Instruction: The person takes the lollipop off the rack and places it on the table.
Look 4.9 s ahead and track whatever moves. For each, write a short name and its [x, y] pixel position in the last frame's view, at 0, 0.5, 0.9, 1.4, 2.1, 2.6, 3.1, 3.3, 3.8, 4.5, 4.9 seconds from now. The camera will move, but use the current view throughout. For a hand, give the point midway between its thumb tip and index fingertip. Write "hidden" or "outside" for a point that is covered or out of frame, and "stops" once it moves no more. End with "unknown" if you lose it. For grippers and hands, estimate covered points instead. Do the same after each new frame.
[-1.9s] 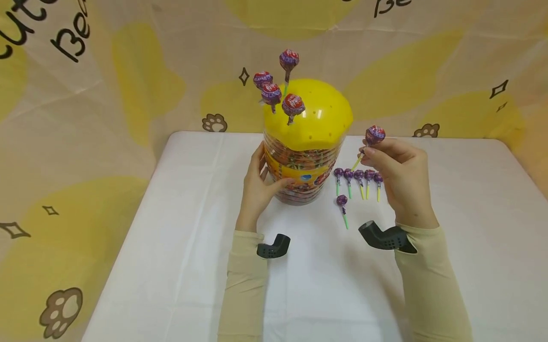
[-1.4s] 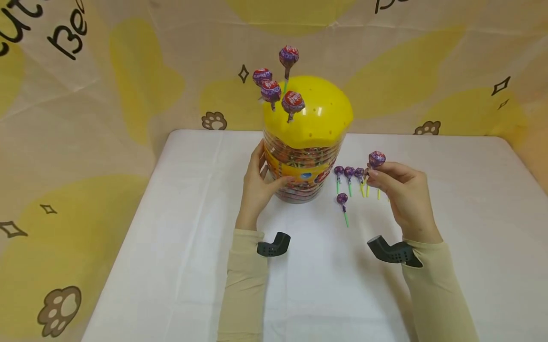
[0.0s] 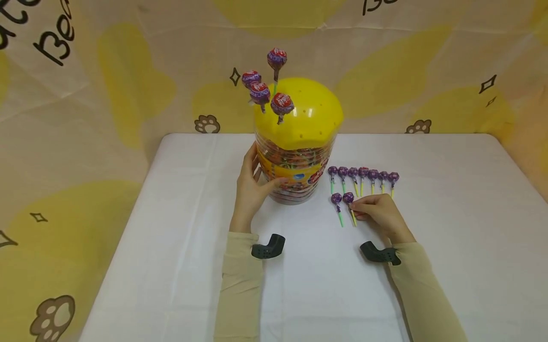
purple lollipop with yellow stick: [282, 107] [282, 107] [282, 107] [282, 107] [282, 107] [282, 107] [282, 107] [282, 109] [281, 108] [298, 105] [323, 134]
right hand: [349, 206] [348, 205] [349, 205] [352, 191] [339, 162] [313, 138] [286, 121] [281, 120] [276, 117] [287, 115] [311, 143]

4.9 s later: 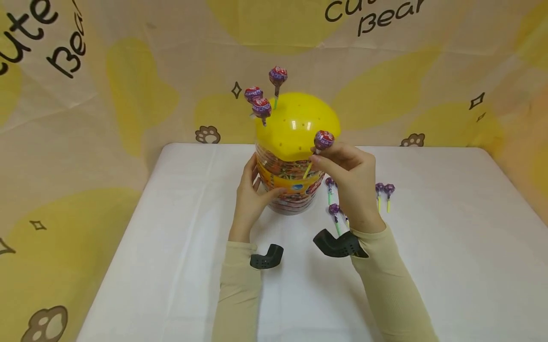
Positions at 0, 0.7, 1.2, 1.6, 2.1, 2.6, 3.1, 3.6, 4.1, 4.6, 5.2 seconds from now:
purple lollipop with yellow stick: [321, 145] [372, 184] [359, 208] [356, 211] stops
right hand: [310, 154] [365, 191] [358, 213] [355, 217] [356, 218] [360, 208] [354, 181] [328, 154] [283, 124] [263, 111] [263, 103]

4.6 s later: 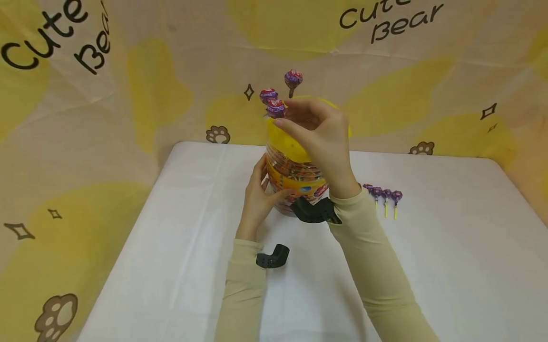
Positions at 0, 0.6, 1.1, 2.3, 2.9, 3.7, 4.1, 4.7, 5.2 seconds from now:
purple lollipop with yellow stick: [277, 111] [280, 105] [315, 121] [374, 193] [377, 212] stops
right hand: [278, 112] [278, 105] [317, 119] [373, 191] [376, 209] [373, 211] [373, 211] [380, 205] [376, 177]

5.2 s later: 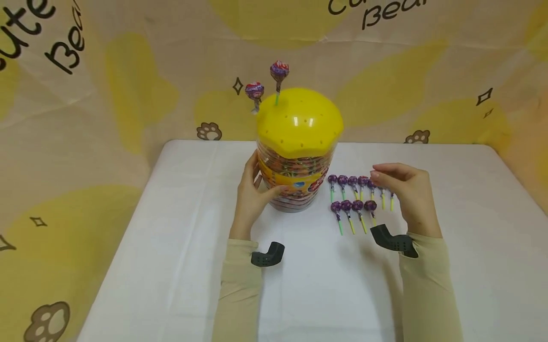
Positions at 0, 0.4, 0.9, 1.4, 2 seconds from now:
right hand: [370, 171] [358, 135] [324, 105] [293, 82] [276, 68]

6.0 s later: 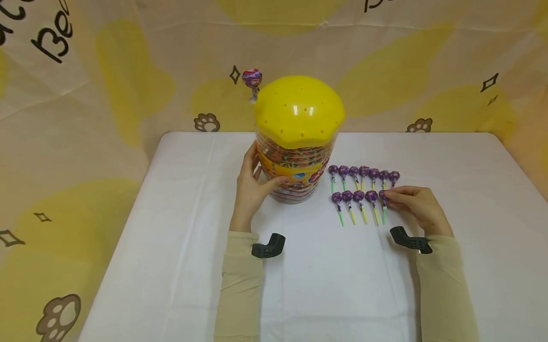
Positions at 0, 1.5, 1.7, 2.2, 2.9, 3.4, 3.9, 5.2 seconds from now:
purple and red wrapped lollipop: [253, 81] [253, 81] [253, 81] [253, 81] [253, 81] [253, 81] [252, 82] [272, 62]
right hand: [384, 194] [388, 193] [390, 186] [387, 163] [345, 114] [277, 82] [253, 76] [267, 58]

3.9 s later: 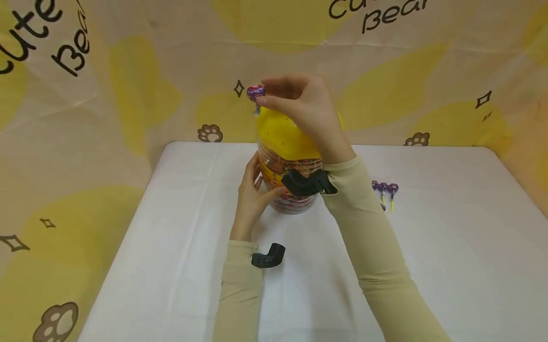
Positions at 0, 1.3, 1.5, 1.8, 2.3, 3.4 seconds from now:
purple and red wrapped lollipop: [256, 96] [276, 78] [290, 78] [314, 98] [350, 135] hidden
right hand: [258, 91] [272, 74] [286, 76] [313, 92] [351, 130] unknown

